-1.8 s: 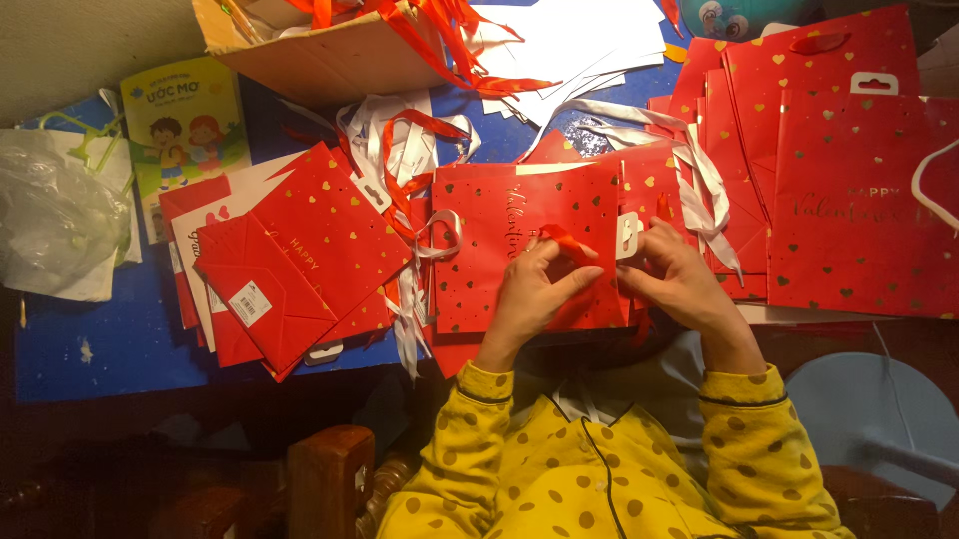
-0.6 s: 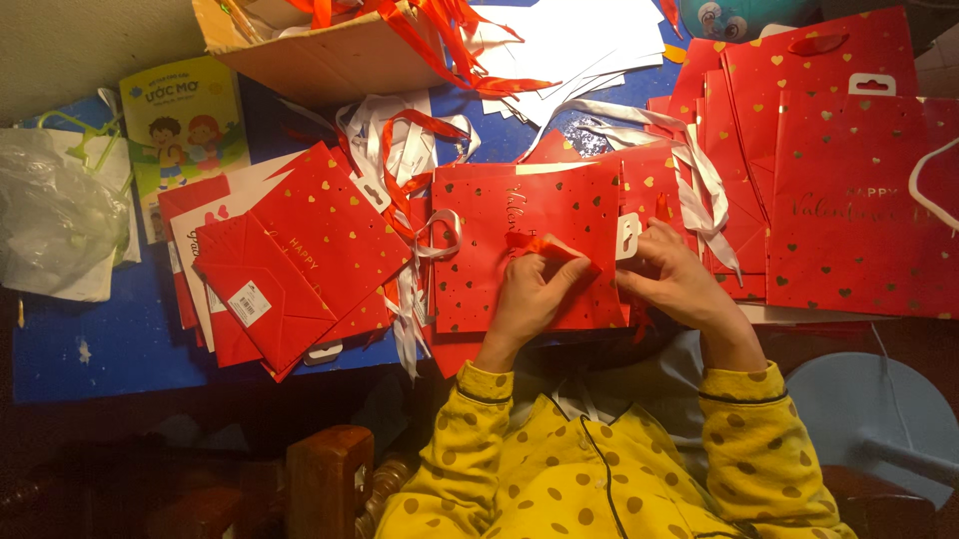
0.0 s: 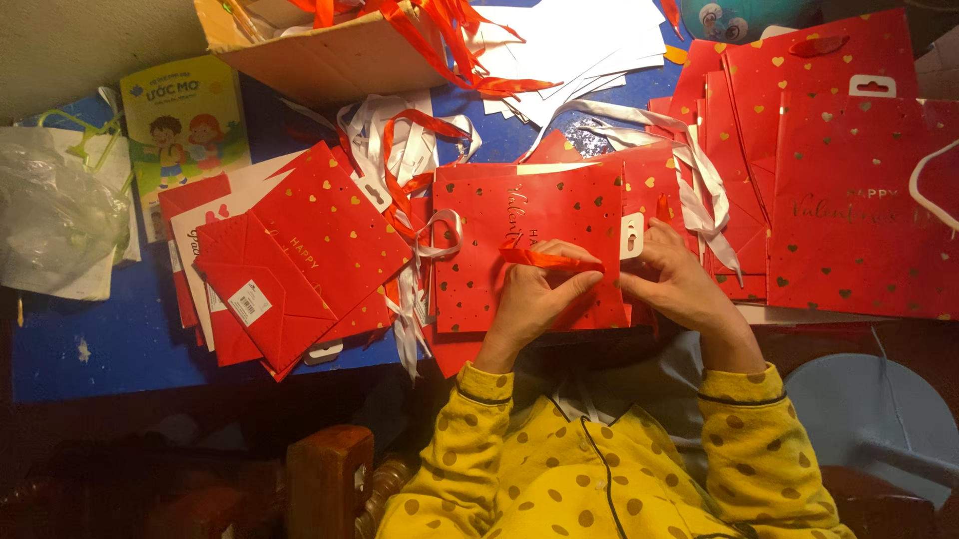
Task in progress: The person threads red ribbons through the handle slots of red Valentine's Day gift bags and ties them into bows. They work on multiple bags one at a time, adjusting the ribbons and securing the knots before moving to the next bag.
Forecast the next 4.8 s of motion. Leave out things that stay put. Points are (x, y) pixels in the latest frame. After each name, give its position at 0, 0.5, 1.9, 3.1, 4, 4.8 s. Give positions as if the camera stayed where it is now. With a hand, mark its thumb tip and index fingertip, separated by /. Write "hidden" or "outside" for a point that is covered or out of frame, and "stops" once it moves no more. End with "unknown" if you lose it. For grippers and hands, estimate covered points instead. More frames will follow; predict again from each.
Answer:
red Valentine's Day gift bag with gold hearts: (529, 247) (527, 229) (519, 161) (517, 174) (524, 203) (528, 213)
red satin ribbon: (539, 259) (534, 237) (523, 176) (524, 190) (520, 233) (526, 198)
left hand: (596, 276)/(596, 266) (580, 240)/(580, 242) (586, 174)/(581, 174) (582, 189)/(568, 162) (586, 208)/(581, 195) (531, 195)/(523, 176)
right hand: (613, 282)/(603, 260) (615, 260)/(603, 239) (608, 182)/(599, 173) (605, 200)/(593, 184) (613, 224)/(602, 208) (620, 225)/(615, 222)

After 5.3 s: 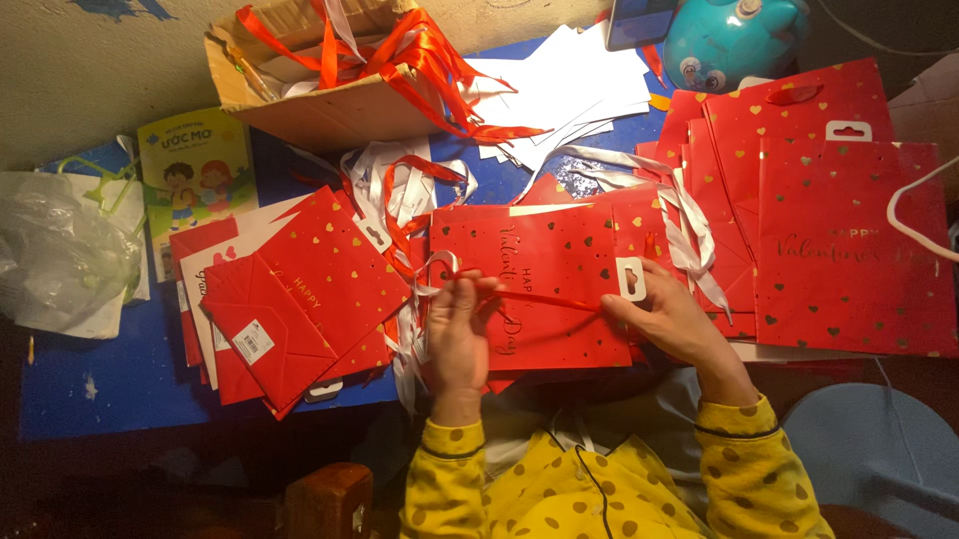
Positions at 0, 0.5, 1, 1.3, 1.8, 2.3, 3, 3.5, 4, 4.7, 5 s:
red Valentine's Day gift bag with gold hearts: (529, 287) (529, 280) (525, 275) (523, 272) (522, 271) (520, 272) (519, 271) (521, 269) (522, 273) (525, 284) (526, 286)
red satin ribbon: (502, 295) (497, 296) (572, 310) (577, 276) (576, 291) (574, 288) (577, 287) (582, 287) (576, 296) (573, 304) (555, 306)
left hand: (461, 285)/(474, 277) (401, 270)/(416, 261) (570, 349)/(576, 370) (572, 261)/(585, 253) (567, 250)/(570, 269) (565, 243)/(558, 261) (569, 254)/(569, 252) (580, 253)/(578, 254) (586, 247)/(576, 246) (590, 259)/(581, 260) (585, 264)/(582, 243)
right hand: (608, 302)/(612, 302) (604, 289)/(604, 274) (611, 285)/(614, 220) (610, 283)/(607, 236) (609, 282)/(606, 236) (608, 283)/(604, 237) (608, 283)/(601, 237) (609, 281)/(605, 235) (614, 276)/(604, 244) (610, 272)/(601, 247) (604, 273)/(605, 253)

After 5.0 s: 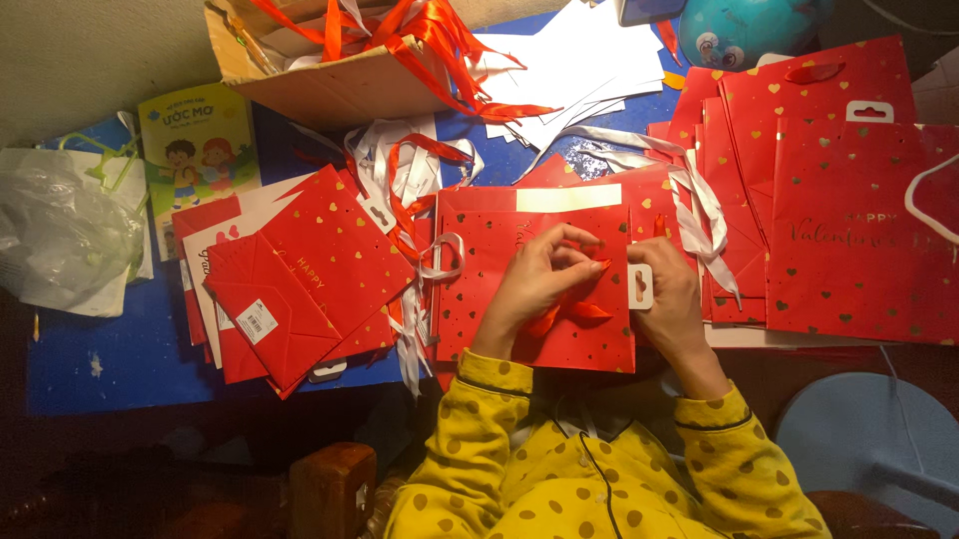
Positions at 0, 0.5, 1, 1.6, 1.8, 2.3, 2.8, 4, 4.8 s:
red satin ribbon: (566, 308) (572, 297) (570, 303) (573, 303) (572, 303) (572, 303) (577, 299) (589, 286) (583, 278)
left hand: (598, 266)/(595, 244) (565, 250)/(571, 230) (554, 243)/(563, 228) (561, 248)/(569, 232) (563, 249)/(571, 233) (566, 250)/(572, 234) (567, 251)/(573, 235) (568, 255)/(571, 231) (559, 248)/(569, 230)
right hand: (617, 275)/(619, 255) (624, 276)/(639, 252) (671, 249)/(670, 243) (624, 275)/(631, 242) (625, 275)/(629, 250) (626, 275)/(629, 251) (634, 261)/(635, 255) (637, 265)/(632, 251) (626, 285)/(629, 249)

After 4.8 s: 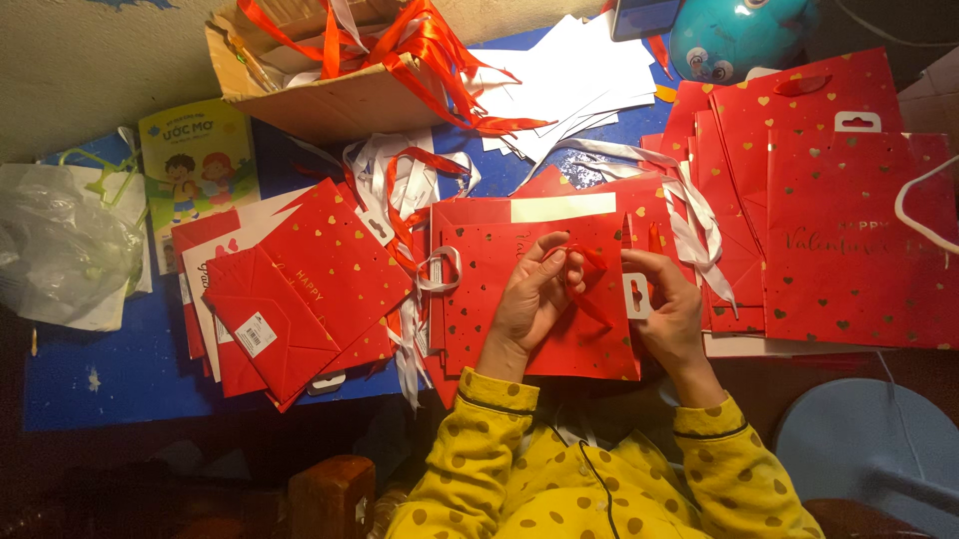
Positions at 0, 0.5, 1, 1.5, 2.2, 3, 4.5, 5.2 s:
red satin ribbon: (581, 284) (582, 285) (581, 285) (585, 284) (593, 291) (591, 292) (594, 285) (601, 291)
left hand: (557, 255)/(567, 237) (559, 257)/(567, 239) (559, 256)/(567, 241) (561, 259)/(569, 242) (588, 273)/(594, 253) (580, 271)/(589, 254) stops
right hand: (624, 291)/(626, 255) (634, 293)/(626, 269) (639, 305)/(624, 269) (656, 272)/(655, 269) (634, 283)/(645, 251) (630, 276)/(633, 269) (616, 289)/(622, 280) (623, 281)/(623, 273)

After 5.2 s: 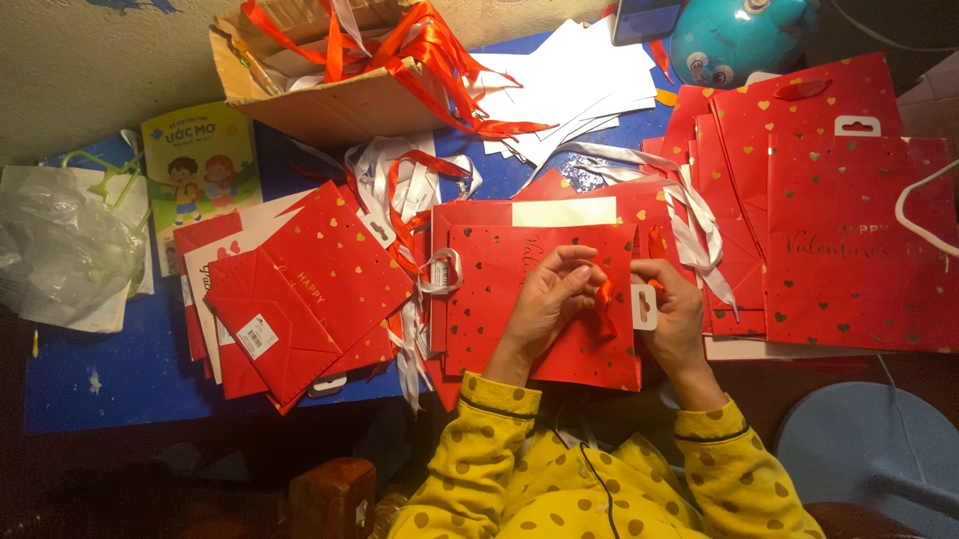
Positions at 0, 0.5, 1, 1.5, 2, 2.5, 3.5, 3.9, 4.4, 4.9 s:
red Valentine's Day gift bag with gold hearts: (542, 305) (544, 305) (539, 304) (525, 289) (577, 260) (565, 276) (558, 249) (544, 251) stops
red satin ribbon: (604, 290) (670, 278) (661, 268) (622, 313) (619, 301) (616, 286) (639, 270) (623, 287) stops
white satin ribbon: (447, 271) (447, 271) (447, 271) (447, 271) (447, 271) (447, 271) (447, 271) (454, 251) (523, 268) (601, 238)
left hand: (583, 269)/(592, 254) (654, 338)/(627, 266) (621, 324)/(609, 277) (581, 303)/(579, 266) (605, 328)/(619, 298) (581, 307)/(579, 271) (601, 303)/(596, 281) (472, 271)/(459, 253) (541, 304)/(536, 288) (548, 304)/(533, 294)
right hand: (626, 280)/(626, 272) (647, 261)/(644, 256) (674, 264)/(660, 246) (604, 322)/(598, 269) (630, 346)/(635, 328) (696, 306)/(689, 289) (595, 299)/(585, 259) (547, 305)/(530, 268) (567, 290)/(548, 281) (630, 182)/(614, 178)

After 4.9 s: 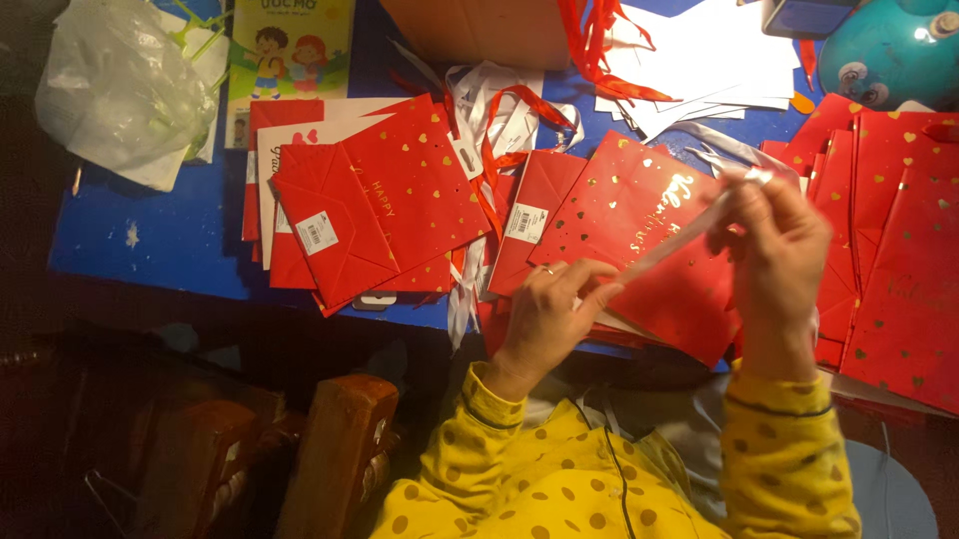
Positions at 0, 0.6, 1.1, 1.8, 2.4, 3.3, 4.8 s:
white satin ribbon: (682, 237) (677, 130) stops
small red gift bag with barcode sticker: (381, 202) (372, 200) (381, 199) (368, 206) (615, 233) stops
red satin ribbon: (491, 183) (491, 183) (488, 201) (563, 167) (799, 272) (692, 327) (693, 298)
left hand: (622, 287)/(610, 273) (496, 202)/(458, 159) (440, 212)/(427, 202) (405, 223)/(398, 215) (666, 282)/(666, 246) (666, 277)/(675, 255) (622, 307)/(642, 280)
right hand: (747, 186)/(727, 178) (521, 240)/(515, 213) (508, 246)/(497, 225) (658, 220)/(657, 179) (875, 323)/(885, 316) (723, 356)/(716, 343) (793, 288)/(766, 293)

